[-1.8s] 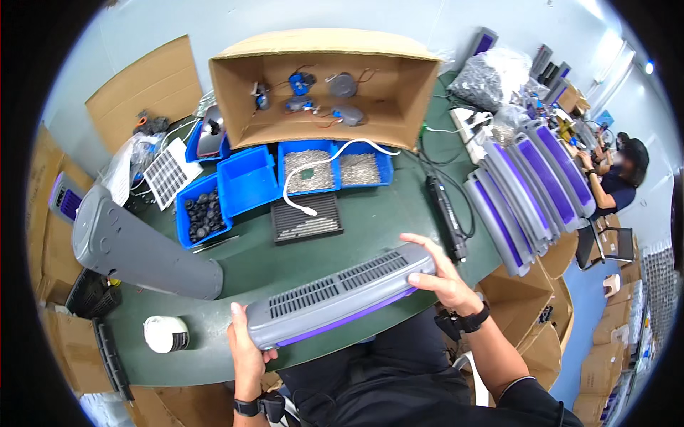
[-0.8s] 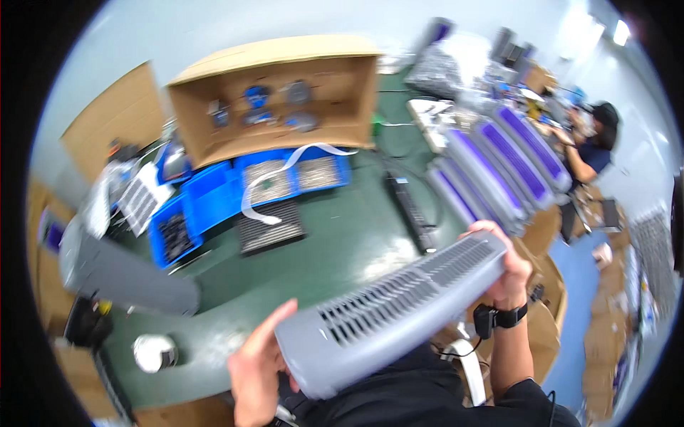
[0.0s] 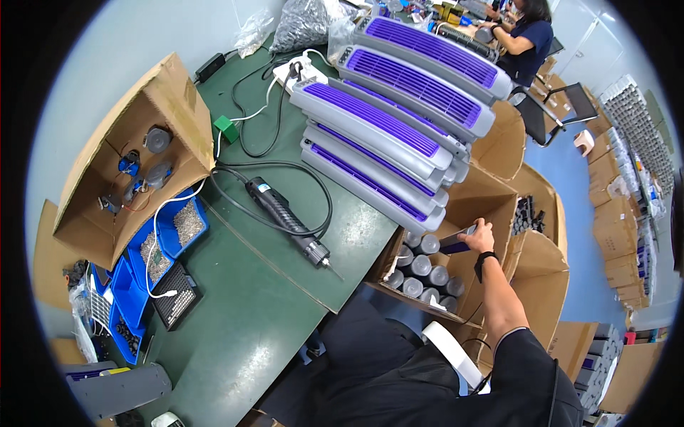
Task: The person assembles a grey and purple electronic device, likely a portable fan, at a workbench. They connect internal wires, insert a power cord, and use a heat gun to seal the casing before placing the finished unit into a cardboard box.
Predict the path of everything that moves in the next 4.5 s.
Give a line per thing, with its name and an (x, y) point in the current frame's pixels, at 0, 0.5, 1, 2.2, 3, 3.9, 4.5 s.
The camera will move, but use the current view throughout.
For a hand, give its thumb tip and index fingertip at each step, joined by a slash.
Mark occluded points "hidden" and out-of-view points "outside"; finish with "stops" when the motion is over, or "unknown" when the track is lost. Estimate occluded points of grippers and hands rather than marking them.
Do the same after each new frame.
assembled grey and purple tower fan: (457, 241) (439, 254) (431, 250) (437, 248) stops
grey fan rear housing with rotor and battery: (115, 391) (115, 391) (115, 391) (194, 341) (248, 334) (186, 371) (186, 371)
grey fan front cover with purple grille: (433, 54) (433, 54) (433, 54) (433, 54) (427, 44) (214, 271) (181, 238)
left hand: outside outside outside (136, 401)/(116, 390) (213, 385)/(173, 365) (254, 379)/(208, 337) (193, 356)/(196, 349)
right hand: (459, 237)/(476, 222) (432, 264)/(444, 244) (436, 257)/(444, 241) (508, 73)/(518, 72) (494, 64)/(500, 70) (283, 407)/(249, 313) (206, 353)/(197, 311)

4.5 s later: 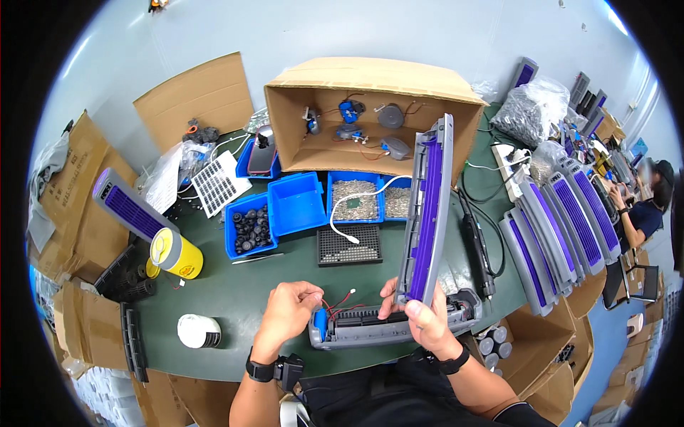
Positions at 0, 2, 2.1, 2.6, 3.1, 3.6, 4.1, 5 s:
grey fan front cover with purple grille: (426, 213) (481, 306) (479, 310) (478, 307) (474, 344) (474, 346) (476, 351) (479, 332)
left hand: (317, 296)/(318, 292) (353, 331)/(353, 328) (357, 327)/(359, 322) (361, 327)/(363, 318) (364, 330)/(362, 331) (367, 331)/(363, 333) (370, 330)/(366, 332) (371, 329)/(360, 309)
right hand: (403, 305)/(397, 269) (377, 365)/(403, 283) (378, 362)/(405, 284) (377, 361)/(406, 281) (361, 363)/(404, 292) (358, 364)/(398, 298) (360, 365)/(400, 299) (368, 367)/(403, 292)

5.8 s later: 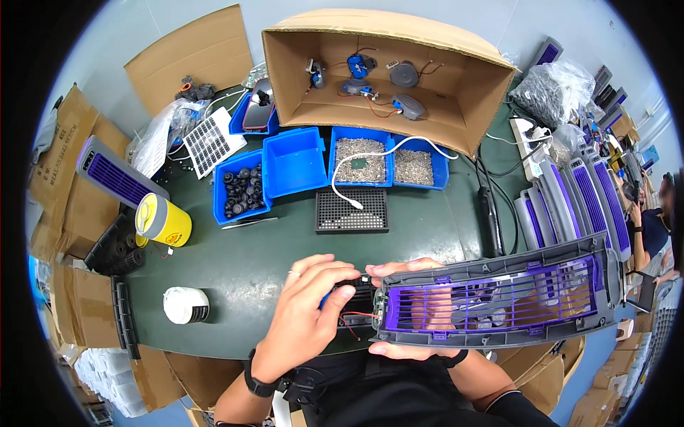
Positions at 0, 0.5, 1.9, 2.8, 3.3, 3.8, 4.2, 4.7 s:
grey fan front cover with purple grille: (497, 300) (490, 334) (479, 340) (492, 271) (468, 266) (453, 267) (460, 269) (464, 276)
left hand: (348, 288)/(352, 273) (357, 294)/(357, 292) (360, 299)/(357, 295) (354, 350)/(365, 343) (329, 301)/(334, 290) (342, 314)/(338, 305) (345, 321)/(336, 304) (346, 320)/(340, 312)
right hand: (375, 353)/(408, 265) (359, 341)/(399, 265) (354, 339)/(393, 271) (362, 328)/(391, 253) (363, 350)/(375, 264) (371, 358)/(357, 279) (368, 364)/(349, 287) (371, 372)/(361, 286)

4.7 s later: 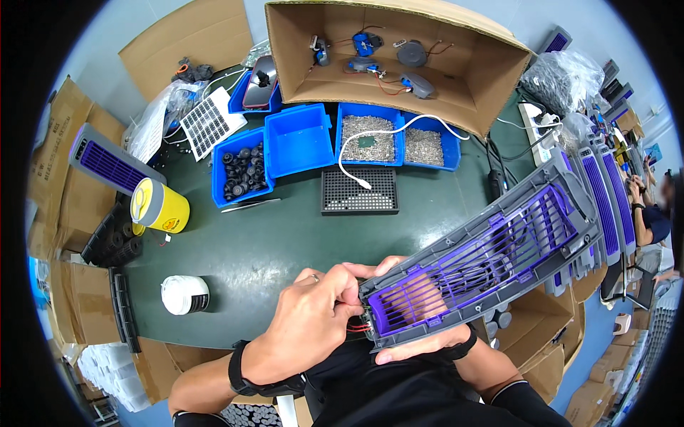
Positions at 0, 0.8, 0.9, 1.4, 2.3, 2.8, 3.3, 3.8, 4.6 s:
grey fan front cover with purple grille: (481, 262) (478, 259) (478, 260) (490, 269) (421, 242) (413, 265) (410, 268) (416, 270) (408, 273)
white charging cable: (388, 131) (388, 131) (388, 131) (388, 131) (388, 131) (388, 133) (442, 149) (480, 186) (489, 188)
left hand: (355, 307)/(349, 298) (357, 302)/(352, 297) (357, 301)/(353, 296) (427, 334)/(419, 289) (366, 284)/(366, 249) (392, 288)/(393, 261) (395, 294)/(392, 260) (399, 295)/(395, 263) (405, 286)/(402, 255)
right hand: (383, 363)/(372, 271) (385, 356)/(379, 260) (385, 354)/(381, 259) (397, 320)/(387, 249) (435, 320)/(423, 270) (390, 202)/(375, 198) (456, 217)/(462, 205) (495, 255)/(509, 250) (496, 253)/(498, 245)

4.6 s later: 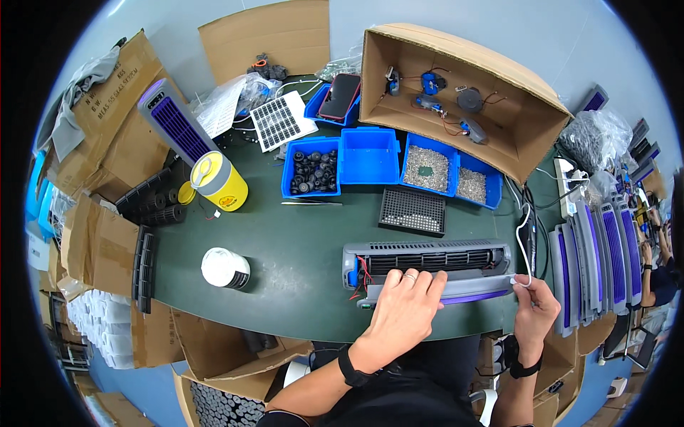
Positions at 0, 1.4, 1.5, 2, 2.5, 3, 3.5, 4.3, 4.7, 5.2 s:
grey fan front cover with purple grille: (444, 289) (448, 291) (445, 293) (443, 294) (440, 296) (438, 298) (439, 298) (438, 299) (447, 296) (527, 303)
white charging cable: (519, 230) (447, 168) stops
left hand: (439, 300)/(442, 273) (432, 306)/(436, 281) (431, 307)/(436, 283) (427, 309)/(431, 286) (427, 310)/(433, 285) (427, 312)/(434, 285) (430, 311)/(438, 283) (431, 309)/(448, 283) (431, 308)/(448, 278) (410, 302)/(462, 259)
right hand: (518, 286)/(521, 278) (517, 263)/(523, 252) (509, 284)/(511, 276) (491, 292)/(496, 286) (494, 293)/(497, 286) (493, 297)/(491, 287) (500, 295)/(497, 288) (502, 294)/(497, 287) (505, 303)/(526, 282) (505, 332)/(495, 315)

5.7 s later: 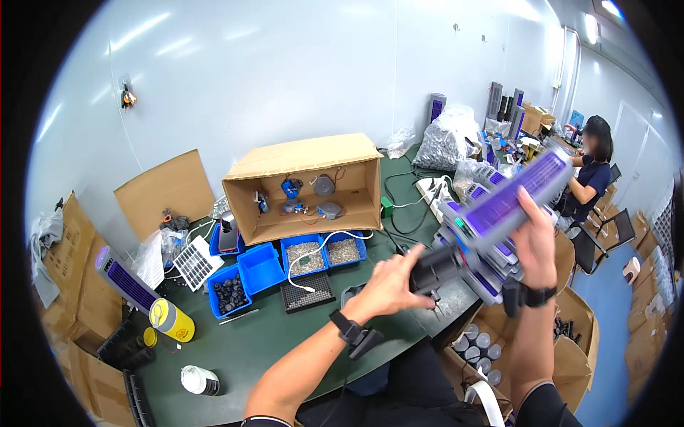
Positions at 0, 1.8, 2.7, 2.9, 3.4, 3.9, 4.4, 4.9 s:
grey fan rear housing with rotor and battery: (422, 272) (326, 342) (300, 347) (293, 345) (288, 339) (290, 345) (293, 352) (316, 362)
grey fan front cover with purple grille: (511, 199) (330, 271) (326, 299) (318, 302) (306, 316) (297, 326) (289, 329) (302, 337)
left hand: (423, 306)/(414, 247) (300, 356)/(252, 275) (284, 373)/(235, 308) (283, 366)/(235, 302) (296, 358)/(246, 292) (284, 341)/(264, 316) (251, 341)/(233, 308) (230, 341)/(220, 318)
right hand: (520, 188)/(506, 186) (324, 320)/(277, 273) (316, 355)/(283, 287) (316, 358)/(276, 289) (304, 375)/(272, 285) (306, 382)/(273, 294) (344, 370)/(316, 315) (407, 390)/(375, 322)

